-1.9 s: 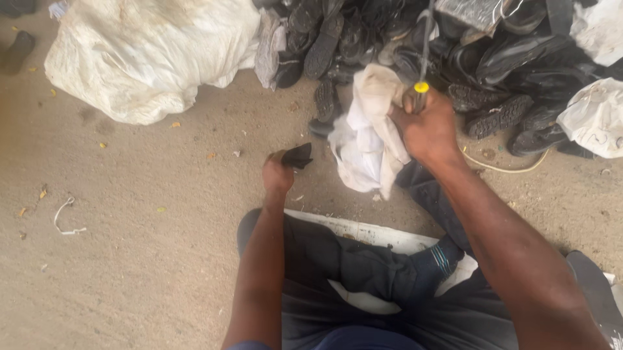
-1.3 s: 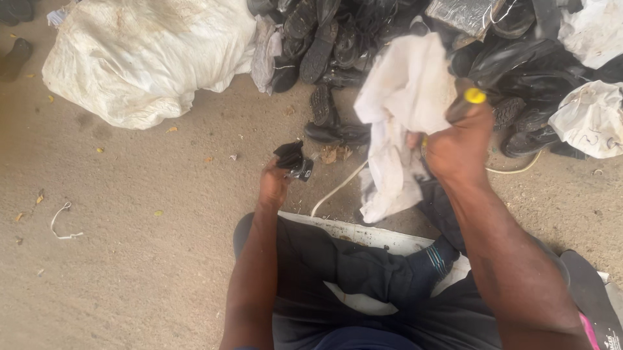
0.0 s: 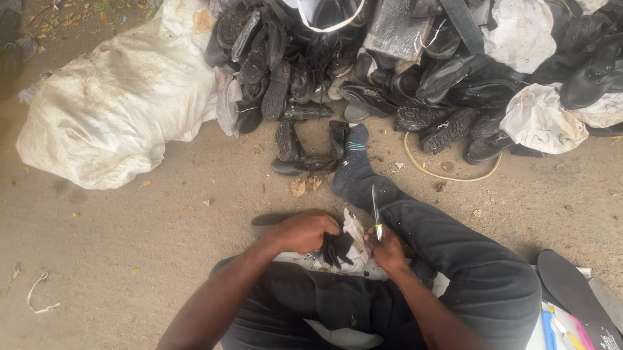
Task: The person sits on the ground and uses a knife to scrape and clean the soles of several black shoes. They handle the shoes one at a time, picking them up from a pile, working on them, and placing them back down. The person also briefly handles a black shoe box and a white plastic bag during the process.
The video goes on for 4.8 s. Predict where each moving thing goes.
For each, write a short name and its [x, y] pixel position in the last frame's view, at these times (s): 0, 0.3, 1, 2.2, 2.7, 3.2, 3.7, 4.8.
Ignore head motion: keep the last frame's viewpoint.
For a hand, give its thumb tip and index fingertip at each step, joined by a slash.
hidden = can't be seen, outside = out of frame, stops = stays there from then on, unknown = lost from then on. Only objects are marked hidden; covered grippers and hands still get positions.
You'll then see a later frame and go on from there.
knife with yellow and black handle: [378, 222] [371, 227] [587, 197] [525, 200] [472, 236] [384, 228] [366, 245] [351, 223]
crumpled white wrapping: [354, 243] [339, 251] [478, 199] [485, 213] hidden hidden hidden hidden
black shoe: [277, 222] [277, 222] [300, 222] [301, 214] [305, 207] [313, 210] [312, 211] [315, 215]
white paper wad: hidden hidden hidden [302, 200] [305, 199] [322, 200] [324, 198] [328, 206]
right hand: [367, 237]/[370, 236] [360, 240]/[364, 238] [540, 187]/[543, 186] [491, 216]/[495, 220] [454, 235]/[458, 222] [391, 245]/[387, 241] [375, 267]/[375, 265] [362, 238]/[362, 222]

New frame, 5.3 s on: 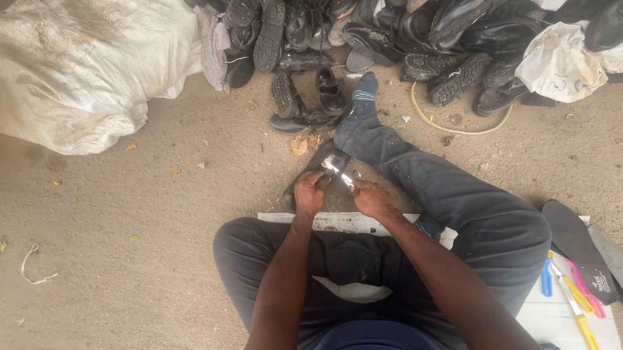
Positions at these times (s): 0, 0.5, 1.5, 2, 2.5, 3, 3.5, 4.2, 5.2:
knife with yellow and black handle: [345, 179] [335, 186] [331, 211] [337, 232] [357, 243] [352, 239] [347, 236] [355, 182] [373, 185]
black shoe: [317, 174] [318, 174] [321, 171] [333, 182] [347, 185] [350, 185] [348, 188] [302, 176] [312, 182]
white paper wad: [329, 162] [329, 161] [329, 158] [342, 165] [351, 164] hidden hidden hidden hidden
left hand: [326, 179]/[325, 173] [326, 178]/[323, 171] [319, 194]/[314, 192] [334, 187]/[325, 198] [346, 182]/[349, 185] [342, 182]/[347, 180] [335, 219]/[334, 217] [345, 171]/[342, 165] [336, 146]/[333, 147]
right hand: [352, 188]/[354, 186] [341, 194]/[340, 199] [335, 221]/[334, 220] [344, 244]/[346, 245] [358, 262]/[362, 254] [348, 242]/[343, 248] [347, 243]/[342, 244] [363, 193]/[364, 188] [382, 202]/[384, 195]

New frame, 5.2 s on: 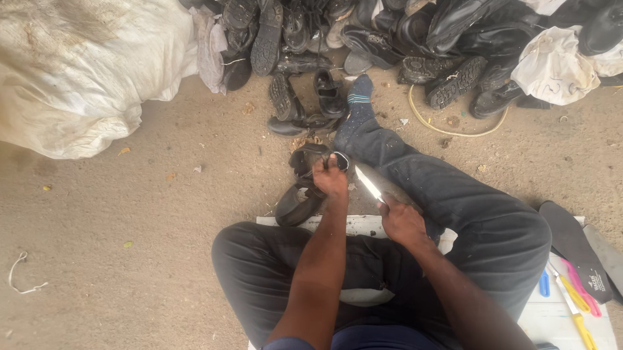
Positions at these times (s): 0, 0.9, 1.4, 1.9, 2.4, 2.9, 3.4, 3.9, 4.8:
knife with yellow and black handle: [372, 188] [342, 184] [337, 188] [341, 213] [340, 209] [343, 206] [346, 208] [351, 224] [358, 257]
black shoe: [311, 185] [312, 177] [311, 174] [312, 176] [312, 175] [327, 174] [323, 174] [325, 176] [336, 178]
left hand: [334, 149]/[331, 150] [334, 163]/[331, 158] [321, 158]/[321, 157] [314, 156]/[314, 152] [319, 205]/[308, 199] [330, 197]/[329, 191] [332, 195]/[331, 190] [338, 190]/[334, 184] [338, 176]/[337, 176]
right hand: [381, 204]/[382, 197] [345, 194]/[347, 191] [341, 199]/[343, 191] [343, 222]/[343, 213] [347, 219]/[347, 212] [349, 216]/[349, 208] [352, 215]/[353, 221] [354, 234]/[357, 240] [369, 271]/[368, 262]

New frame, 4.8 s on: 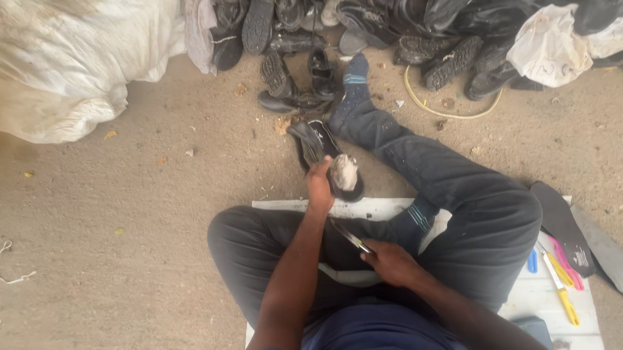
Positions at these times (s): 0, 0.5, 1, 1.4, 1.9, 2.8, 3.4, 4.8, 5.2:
knife with yellow and black handle: [353, 239] [325, 156] [322, 159] [320, 160] [310, 168] [322, 181] [331, 187] [356, 190] [353, 187]
white paper wad: [344, 172] [327, 166] hidden hidden hidden hidden hidden hidden hidden
black leather shoe upper: [309, 148] [290, 167] [278, 180] [273, 179] [268, 175] [266, 171] [239, 186] [259, 190] [259, 190]
left hand: [333, 160]/[332, 159] [301, 184]/[286, 176] [320, 178]/[311, 180] [312, 173]/[309, 174] [306, 171]/[303, 179] [302, 167]/[301, 169] [219, 173]/[211, 171] [338, 199]/[312, 162] [335, 189]/[320, 175]
right hand: [364, 253]/[363, 244] [332, 176]/[337, 165] [577, 135]/[601, 123] [329, 174]/[328, 160] [323, 176]/[320, 166] [333, 191]/[329, 183] [349, 203]/[345, 193] [372, 199]/[368, 193] [371, 196]/[366, 189]

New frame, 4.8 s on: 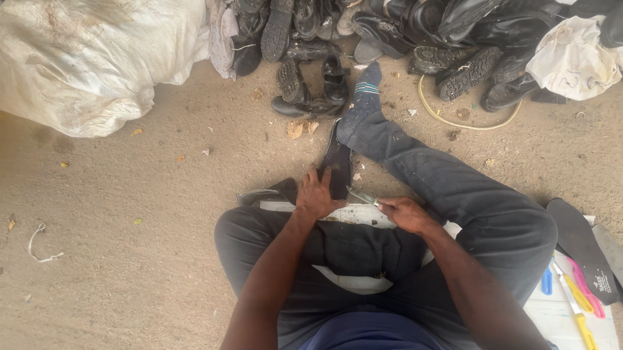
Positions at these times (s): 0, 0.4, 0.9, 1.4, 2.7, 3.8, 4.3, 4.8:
knife with yellow and black handle: [366, 197] [362, 194] [355, 194] hidden [365, 164] [372, 170] [344, 178] [363, 182]
black shoe: [337, 163] [336, 162] [332, 168] [332, 168] [26, 13] hidden hidden hidden
black leather shoe upper: [270, 192] [270, 192] [292, 192] [320, 80] hidden hidden hidden hidden
thin dark insole: [337, 163] [336, 166] [288, 177] outside hidden hidden hidden hidden
small black shoe with treaded sole: [291, 81] [291, 81] [291, 81] [291, 81] [291, 81] [314, 168] [334, 157] [334, 157]
left hand: [346, 205]/[323, 167] [344, 195]/[330, 180] [272, 197]/[268, 186] [410, 45]/[382, 15] [80, 89]/[70, 93] [304, 179]/[294, 171] [323, 169]/[314, 160] [329, 177]/[327, 167]
right hand: [381, 207]/[378, 201] [379, 204]/[376, 197] [366, 205]/[366, 199] [356, 199]/[358, 201] [374, 182]/[375, 176] [377, 187]/[379, 181] [357, 200]/[359, 187] [374, 195]/[374, 181]

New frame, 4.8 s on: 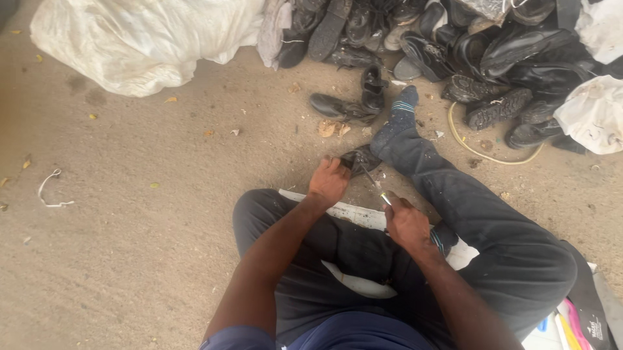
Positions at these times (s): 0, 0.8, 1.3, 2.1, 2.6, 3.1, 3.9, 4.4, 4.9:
knife with yellow and black handle: [380, 192] [370, 214] [362, 192] [358, 206] [371, 215] [377, 220] [379, 215] [377, 189] [398, 190]
small black shoe with treaded sole: [356, 161] [354, 162] [357, 165] [361, 171] [373, 181] [379, 180] [386, 180] [376, 184] [379, 183]
left hand: [346, 181]/[345, 172] [339, 179]/[342, 175] [341, 180]/[343, 177] [349, 187]/[348, 180] [372, 194]/[371, 191] [380, 189]/[381, 188] [389, 188]/[388, 187] [359, 208]/[362, 212] [361, 209]/[366, 211]
right hand: [388, 206]/[390, 192] [376, 226]/[377, 209] [365, 202]/[366, 190] [360, 214]/[356, 210] [369, 224]/[365, 225] [374, 227]/[374, 224] [374, 218]/[370, 218] [380, 206]/[385, 203] [392, 203]/[389, 202]

